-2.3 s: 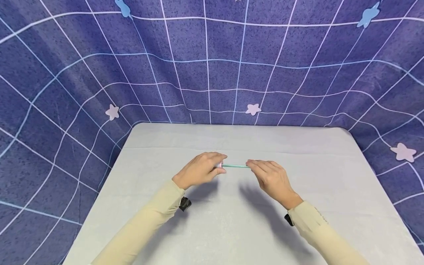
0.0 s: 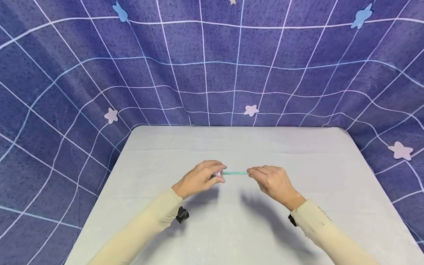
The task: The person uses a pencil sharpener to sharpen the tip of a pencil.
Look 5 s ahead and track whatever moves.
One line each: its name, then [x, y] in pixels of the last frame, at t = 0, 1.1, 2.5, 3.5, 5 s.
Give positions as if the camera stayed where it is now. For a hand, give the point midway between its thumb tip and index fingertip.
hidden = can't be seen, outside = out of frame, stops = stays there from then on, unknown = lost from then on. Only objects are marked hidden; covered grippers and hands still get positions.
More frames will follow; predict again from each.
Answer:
teal pencil: [242, 173] [242, 174] [244, 188] [241, 174] [240, 172]
right hand: [244, 173] [245, 175] [244, 193] [247, 171] [246, 170]

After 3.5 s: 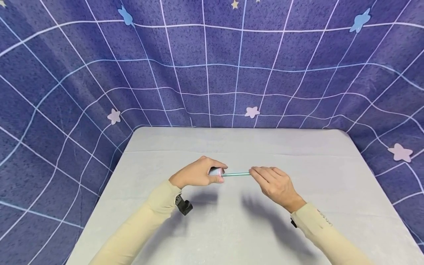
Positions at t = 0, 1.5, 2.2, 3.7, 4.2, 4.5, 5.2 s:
teal pencil: [242, 174] [241, 172] [245, 179] [244, 171] [243, 169] [239, 165] [241, 166]
left hand: [221, 174] [219, 173] [223, 174] [221, 168] [220, 167] [217, 165] [220, 166]
right hand: [248, 171] [247, 170] [244, 184] [243, 176] [242, 173] [242, 167] [242, 168]

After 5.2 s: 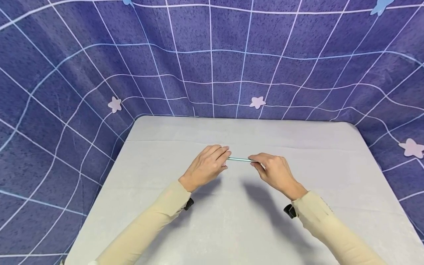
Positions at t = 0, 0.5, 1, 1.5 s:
teal pencil: [246, 160] [256, 154] [269, 161] [279, 172]
left hand: [224, 159] [216, 157] [210, 159] [209, 161]
right hand: [246, 162] [260, 160] [272, 171] [276, 177]

